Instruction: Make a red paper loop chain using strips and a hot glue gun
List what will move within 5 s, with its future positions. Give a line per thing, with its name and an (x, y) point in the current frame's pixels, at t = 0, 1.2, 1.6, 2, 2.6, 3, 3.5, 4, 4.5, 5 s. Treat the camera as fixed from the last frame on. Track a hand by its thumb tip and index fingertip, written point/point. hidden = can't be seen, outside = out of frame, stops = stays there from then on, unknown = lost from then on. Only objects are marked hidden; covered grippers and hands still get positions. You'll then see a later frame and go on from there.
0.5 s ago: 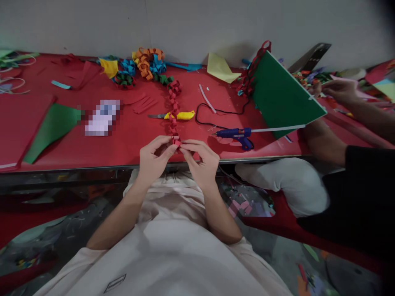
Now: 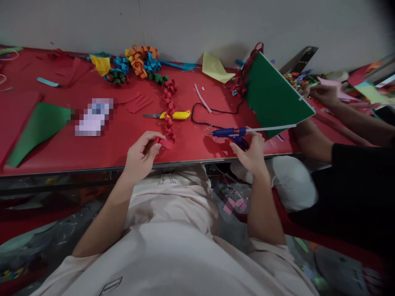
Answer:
blue hot glue gun: (231, 133) (210, 153) (211, 153) (210, 154) (210, 154) (208, 155) (211, 154) (221, 142) (230, 133) (230, 133)
red paper strip: (162, 142) (167, 147) (167, 147) (166, 147) (168, 147) (167, 147) (167, 147) (160, 142) (153, 144) (151, 142)
left hand: (162, 145)/(164, 139) (168, 151)/(169, 144) (167, 151)/(168, 144) (167, 151)/(169, 144) (167, 151)/(168, 144) (167, 151)/(168, 144) (166, 151)/(168, 145) (159, 147)/(160, 140) (156, 147)/(158, 141) (152, 147)/(145, 135)
right hand: (231, 144)/(242, 134) (199, 160)/(212, 159) (199, 160)/(213, 160) (199, 161)/(213, 161) (200, 161)/(213, 162) (199, 162)/(211, 162) (203, 160)/(213, 160) unknown

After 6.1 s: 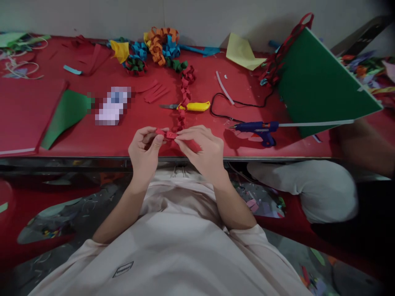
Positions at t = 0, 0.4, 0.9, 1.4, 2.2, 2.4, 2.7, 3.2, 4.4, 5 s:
red paper strip: (165, 134) (171, 136) (173, 142) (175, 139) (178, 142) (179, 141) (187, 141) stops
left hand: (163, 135)/(157, 130) (167, 139)/(167, 135) (171, 144)/(169, 139) (175, 144)/(167, 138) (181, 149)/(175, 133) (178, 146)/(181, 138) (183, 147)/(187, 137) (185, 145)/(187, 137) (186, 142)/(186, 136) (187, 144)/(187, 133)
right hand: (179, 139)/(176, 142) (179, 143)/(175, 145) (181, 143)/(175, 148) (178, 143)/(179, 145) (182, 143)/(182, 146) (178, 145)/(180, 145) (184, 142)/(188, 148) (191, 139)/(190, 147) (194, 136)/(191, 142) (190, 138)/(188, 145)

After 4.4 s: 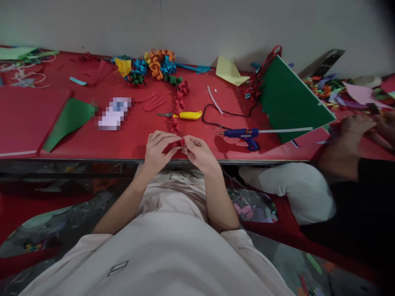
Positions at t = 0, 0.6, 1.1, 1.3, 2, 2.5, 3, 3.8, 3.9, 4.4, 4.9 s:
red paper loop chain: (179, 106) (179, 105) (180, 105) (179, 105) (180, 104) (182, 104) (199, 53) (188, 100) stops
left hand: (180, 145)/(180, 140) (181, 147)/(181, 137) (182, 146)/(180, 133) (182, 146)/(183, 138) (183, 146)/(181, 138) (177, 144)/(185, 133) (172, 67)/(182, 39) (152, 107)/(151, 106) (152, 106)/(152, 102) (155, 107)/(154, 104) (149, 95)/(143, 94)
right hand: (187, 139)/(184, 145) (183, 141)/(182, 147) (185, 139)/(182, 146) (188, 139)/(186, 148) (186, 139)/(188, 148) (187, 139)/(190, 148) (192, 74)/(193, 88) (184, 127)/(185, 125) (185, 127)/(186, 123) (189, 133)/(187, 131) (189, 134)/(187, 133)

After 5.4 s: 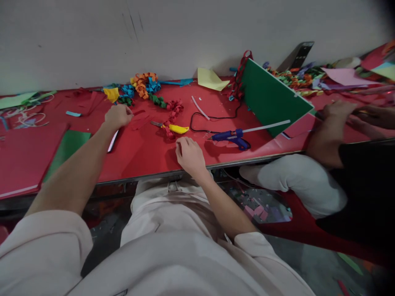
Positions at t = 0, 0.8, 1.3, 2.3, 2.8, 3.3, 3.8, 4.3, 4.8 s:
red paper loop chain: (173, 114) (173, 114) (174, 114) (167, 122) stops
red paper strip: (137, 113) (183, 162) (207, 155) (184, 152) (181, 151) (175, 148) (165, 148) (164, 151) (156, 149)
left hand: (133, 116)/(131, 115) (172, 168)/(176, 163) (176, 139)/(179, 135) (168, 154)/(167, 146) (166, 156)/(163, 147) (161, 151)/(160, 143) (165, 153)/(161, 142) (165, 154)/(162, 145) (158, 152)/(155, 143)
right hand: (179, 145)/(177, 145) (185, 160)/(183, 155) (205, 156)/(205, 151) (177, 153)/(177, 148) (176, 150)/(178, 149) (177, 149)/(182, 145) (172, 154)/(166, 145) (171, 155)/(166, 154) (242, 154)/(246, 150)

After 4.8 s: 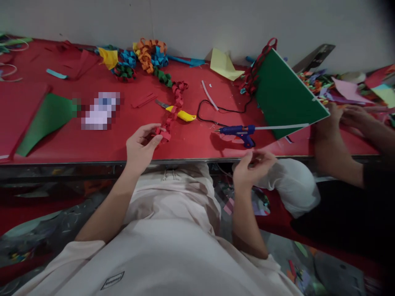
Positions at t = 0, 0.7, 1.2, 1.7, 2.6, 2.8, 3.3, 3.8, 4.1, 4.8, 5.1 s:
red paper loop chain: (178, 104) (169, 105) (166, 106) (166, 105) (167, 106) (166, 105) (168, 106) (168, 105) (170, 100) (165, 102) (164, 102)
blue hot glue gun: (238, 131) (213, 144) (198, 148) (196, 148) (196, 148) (195, 148) (195, 147) (205, 144) (229, 133) stops
red paper strip: (160, 132) (165, 140) (165, 141) (162, 141) (162, 141) (162, 141) (163, 141) (163, 139) (159, 136) (153, 140) (153, 139)
left hand: (163, 136)/(160, 126) (165, 143)/(162, 132) (167, 145)/(164, 136) (167, 145)/(162, 135) (166, 145)/(163, 139) (166, 144)/(163, 138) (166, 144)/(164, 138) (165, 142)/(161, 136) (162, 139)/(157, 132) (156, 143)/(149, 135) (157, 143)/(146, 134)
right hand: (251, 151)/(255, 147) (208, 154)/(212, 153) (197, 156)/(202, 156) (195, 158)/(201, 156) (195, 157)/(202, 157) (195, 157)/(201, 156) (195, 157)/(201, 156) (202, 155)/(206, 152) (228, 140)/(230, 138) (160, 145)/(168, 127) (162, 143)/(164, 142)

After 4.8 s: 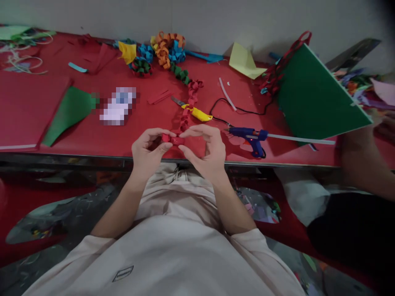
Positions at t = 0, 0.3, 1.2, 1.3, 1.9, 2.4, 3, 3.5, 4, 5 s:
red paper strip: (172, 140) (172, 138) (171, 137) (177, 138) (181, 142) (183, 140) (185, 135) (186, 134) (183, 135) (192, 133)
left hand: (174, 143)/(167, 134) (175, 142)/(164, 132) (172, 140)/(167, 135) (174, 141)/(172, 137) (178, 146)/(179, 144) (181, 143)/(172, 136) (170, 136)/(172, 132) (183, 137)/(181, 140) (183, 139)/(182, 141) (186, 139)/(191, 127)
right hand: (179, 145)/(189, 127) (181, 143)/(182, 142) (184, 144)/(179, 144) (185, 144)/(179, 144) (190, 141)/(185, 146) (188, 143)/(187, 143) (189, 139)/(188, 139) (189, 138)/(189, 138) (188, 136)/(187, 138) (198, 132)/(198, 142)

